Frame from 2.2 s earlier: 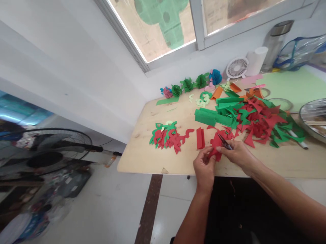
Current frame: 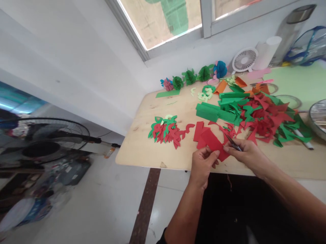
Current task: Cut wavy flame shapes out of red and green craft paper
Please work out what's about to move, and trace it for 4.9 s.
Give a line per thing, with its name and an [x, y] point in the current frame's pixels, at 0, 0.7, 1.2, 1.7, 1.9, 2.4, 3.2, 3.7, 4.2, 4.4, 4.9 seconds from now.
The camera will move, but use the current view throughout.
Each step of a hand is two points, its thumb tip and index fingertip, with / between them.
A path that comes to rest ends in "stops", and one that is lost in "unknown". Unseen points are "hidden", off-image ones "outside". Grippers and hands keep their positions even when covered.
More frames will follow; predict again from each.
small dark thread snips: [234, 144] [231, 163] [231, 161] [231, 159] [230, 159] [225, 158] [223, 158] stops
folded red paper strip: [214, 144] [206, 142] [208, 141] [207, 141] [207, 142] [203, 147] stops
left hand: [221, 150]/[219, 155] [215, 141]/[215, 144] [218, 142]/[219, 144] [216, 140]/[217, 142] [214, 141]/[217, 143] [212, 145]/[215, 150] [215, 148]/[216, 151] [216, 148]/[217, 153] stops
right hand: [223, 148]/[226, 153] [229, 152]/[227, 164] [228, 148]/[231, 165] [228, 147]/[231, 165] [227, 148]/[230, 166] [224, 151]/[223, 167] [222, 154]/[220, 168] [222, 154]/[221, 169] [222, 153]/[225, 170] stops

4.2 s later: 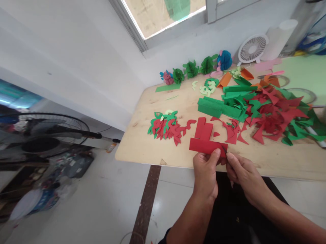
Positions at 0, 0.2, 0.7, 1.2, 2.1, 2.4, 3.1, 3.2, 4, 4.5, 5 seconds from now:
folded red paper strip: [208, 147] [208, 147] [208, 147] [208, 146] [208, 146] [207, 145] [208, 145] [208, 146] [210, 146] [214, 146] [216, 143]

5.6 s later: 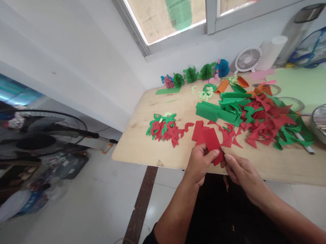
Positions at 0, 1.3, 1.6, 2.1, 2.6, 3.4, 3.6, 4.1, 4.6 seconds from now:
small dark thread snips: [225, 157] [225, 154] [225, 155] [226, 154] [226, 153] [233, 150] [234, 152] [233, 154] [228, 156]
folded red paper strip: [213, 146] [217, 143] [218, 143] [219, 144] [219, 144] [222, 144] [220, 143] [220, 144] [209, 140]
left hand: [221, 151]/[222, 150] [224, 148]/[222, 149] [222, 148]/[219, 150] [224, 149]/[220, 151] [224, 149]/[217, 151] [223, 147]/[217, 146] [221, 146]/[218, 150] [221, 147]/[217, 150] [212, 144]/[207, 147]
right hand: [224, 154]/[222, 168] [225, 152]/[224, 167] [225, 152]/[224, 167] [226, 152]/[226, 168] [225, 153]/[227, 168] [234, 149]/[240, 169] [233, 151]/[240, 171] [232, 151]/[240, 170] [230, 153]/[225, 168]

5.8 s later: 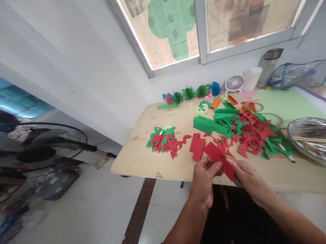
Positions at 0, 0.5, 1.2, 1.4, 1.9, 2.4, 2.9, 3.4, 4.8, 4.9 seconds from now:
small dark thread snips: [227, 159] hidden hidden hidden hidden hidden hidden hidden [260, 154] [260, 157]
folded red paper strip: [220, 159] [221, 157] [224, 155] [223, 156] [223, 156] [224, 155] [222, 154] [219, 155] [257, 156] [257, 159]
left hand: [224, 161]/[223, 162] [221, 155]/[218, 157] [224, 154]/[222, 157] [224, 154]/[223, 156] [224, 154]/[222, 152] [224, 155]/[222, 155] [221, 155]/[220, 154] [218, 154]/[217, 154] [260, 149]/[254, 147] [261, 152]/[254, 150]
right hand: [224, 159]/[230, 174] [228, 158]/[229, 175] [229, 157]/[225, 171] [228, 156]/[227, 171] [227, 158]/[229, 173] [226, 159]/[228, 172] [226, 160]/[226, 170] [221, 161]/[224, 172] [259, 156]/[255, 168] [258, 159]/[255, 172]

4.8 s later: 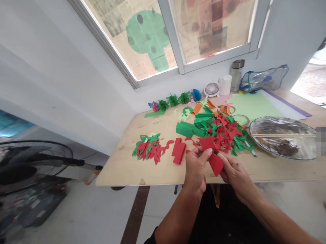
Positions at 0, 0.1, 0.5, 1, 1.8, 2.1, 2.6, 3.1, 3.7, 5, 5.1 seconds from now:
small dark thread snips: [218, 153] [216, 156] [199, 166] [175, 163] [188, 162] [189, 161] [178, 159] [170, 158] [192, 159] [181, 160] [181, 161]
folded red paper strip: [212, 155] [212, 158] [192, 169] [165, 165] [182, 165] [183, 163] [171, 162] [165, 162] [186, 163] [174, 169] [175, 169]
left hand: [214, 149]/[212, 148] [213, 152]/[211, 150] [194, 161]/[195, 162] [167, 159]/[168, 159] [185, 159]/[184, 160] [185, 157]/[183, 157] [173, 156]/[171, 158] [166, 155]/[165, 157] [186, 154]/[186, 157] [175, 158]/[175, 162] [175, 159]/[175, 162]
right hand: [215, 155]/[215, 166] [213, 158]/[214, 170] [198, 166]/[202, 179] [172, 161]/[179, 174] [187, 161]/[194, 173] [187, 159]/[193, 170] [176, 157]/[183, 170] [168, 155]/[176, 166] [188, 157]/[196, 168] [178, 159]/[187, 171] [179, 159]/[187, 172]

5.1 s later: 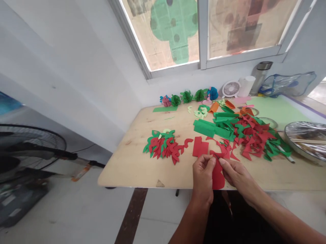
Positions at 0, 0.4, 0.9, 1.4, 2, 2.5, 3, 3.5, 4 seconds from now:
small dark thread snips: [219, 161] [226, 161] [226, 159] [226, 152] [228, 156] [225, 153] [239, 146] [236, 161] [223, 159]
folded red paper strip: [218, 170] [224, 173] [222, 169] [220, 164] [216, 160] [209, 155] [219, 151] [215, 147] [208, 147]
left hand: [216, 158]/[215, 162] [225, 160]/[222, 164] [224, 157]/[221, 160] [223, 152]/[220, 156] [210, 150]/[206, 152] [211, 152]/[208, 157] [224, 151]/[223, 153] [220, 147]/[218, 148] [213, 147]/[213, 152]
right hand: [218, 159]/[227, 174] [225, 159]/[233, 174] [226, 156]/[232, 170] [227, 151]/[228, 165] [218, 159]/[219, 163] [215, 157]/[218, 162] [230, 148]/[232, 155] [235, 155]/[232, 168] [222, 155]/[226, 170]

